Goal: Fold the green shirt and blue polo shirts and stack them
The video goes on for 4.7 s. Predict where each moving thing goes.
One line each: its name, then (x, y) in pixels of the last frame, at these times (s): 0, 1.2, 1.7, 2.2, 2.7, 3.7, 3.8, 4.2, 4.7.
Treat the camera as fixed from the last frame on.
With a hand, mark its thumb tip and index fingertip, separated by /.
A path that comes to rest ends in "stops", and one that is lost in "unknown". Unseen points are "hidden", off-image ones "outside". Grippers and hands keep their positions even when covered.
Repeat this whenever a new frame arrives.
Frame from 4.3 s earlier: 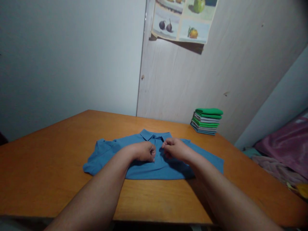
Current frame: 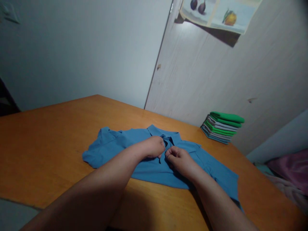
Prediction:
left hand: (161, 152)/(162, 156) (160, 157)/(161, 159) (162, 153)/(163, 154) (162, 152)/(163, 153) (163, 152)/(163, 153) (162, 151)/(163, 143) (162, 151)/(163, 142) (160, 153)/(164, 146) (158, 146)/(162, 148)
right hand: (166, 156)/(167, 158) (167, 156)/(169, 157) (168, 152)/(171, 155) (167, 152)/(170, 154) (167, 155)/(167, 154) (166, 152)/(168, 154) (167, 153)/(167, 153) (168, 153)/(167, 154) (174, 145)/(171, 143)

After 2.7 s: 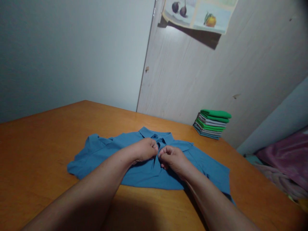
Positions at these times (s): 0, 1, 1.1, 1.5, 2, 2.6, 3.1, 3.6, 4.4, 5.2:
left hand: (155, 155)/(156, 155) (155, 153)/(156, 145) (155, 153)/(156, 145) (153, 156)/(157, 148) (151, 149)/(154, 150) (153, 149)/(155, 149) (155, 147)/(156, 148) (158, 147)/(159, 146) (156, 147)/(154, 143) (155, 148)/(154, 141)
right hand: (159, 157)/(160, 156) (158, 155)/(160, 156) (159, 155)/(160, 156) (161, 155)/(160, 156) (166, 147)/(163, 145) (162, 151)/(159, 150) (161, 148)/(159, 149) (161, 147)/(162, 148) (158, 150)/(161, 149) (157, 150)/(160, 150)

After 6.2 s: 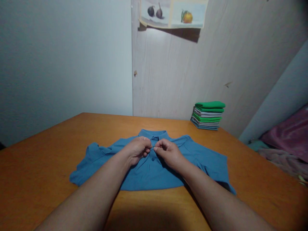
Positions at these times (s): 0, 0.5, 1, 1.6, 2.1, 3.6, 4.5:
left hand: (152, 148)/(149, 144) (150, 148)/(150, 143) (149, 142)/(154, 135) (150, 143)/(151, 144) (154, 143)/(153, 145) (157, 147)/(156, 146) (157, 143)/(154, 143)
right hand: (154, 149)/(157, 149) (157, 144)/(159, 149) (156, 148)/(155, 137) (158, 144)/(157, 144) (158, 146)/(157, 148) (160, 144)/(160, 146) (162, 144)/(162, 144)

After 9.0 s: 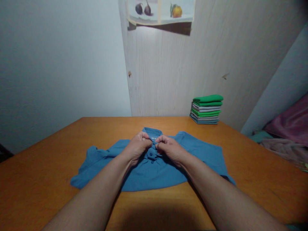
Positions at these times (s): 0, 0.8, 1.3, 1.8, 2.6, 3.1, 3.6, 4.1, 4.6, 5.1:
blue polo shirt: (153, 164) (153, 163) (153, 163) (152, 163) (152, 160) (151, 160) (151, 158) stops
left hand: (153, 145)/(148, 138) (155, 145)/(153, 138) (156, 142)/(158, 138) (149, 135)/(145, 135) (132, 137)/(129, 133) (128, 136)/(131, 137) (129, 131)/(129, 128) (147, 144)/(147, 138) (142, 134)/(142, 130) (145, 137)/(149, 135)

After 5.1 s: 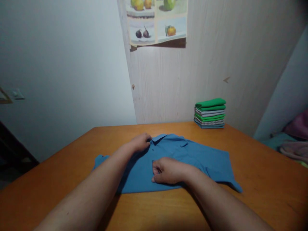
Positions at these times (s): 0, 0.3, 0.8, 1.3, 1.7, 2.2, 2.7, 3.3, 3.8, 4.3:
blue polo shirt: (154, 164) (155, 164) (155, 163) (156, 163) (156, 163) (154, 163) (153, 163) (136, 172) (132, 175) (137, 176)
left hand: (149, 144)/(153, 142) (148, 141)/(150, 142) (152, 138)/(151, 142) (155, 140)/(151, 142) (134, 141)/(134, 143) (120, 157)/(117, 158) (110, 155)/(112, 157) (127, 155)/(134, 163) (141, 182)/(142, 183) (128, 162)/(132, 162)
right hand: (154, 182)/(158, 178) (154, 185)/(157, 180) (154, 185)/(157, 180) (153, 185)/(157, 179) (154, 180)/(157, 176) (174, 137)/(174, 135) (187, 144)/(186, 144) (148, 152)/(150, 154) (148, 162)/(153, 169) (169, 162)/(167, 162)

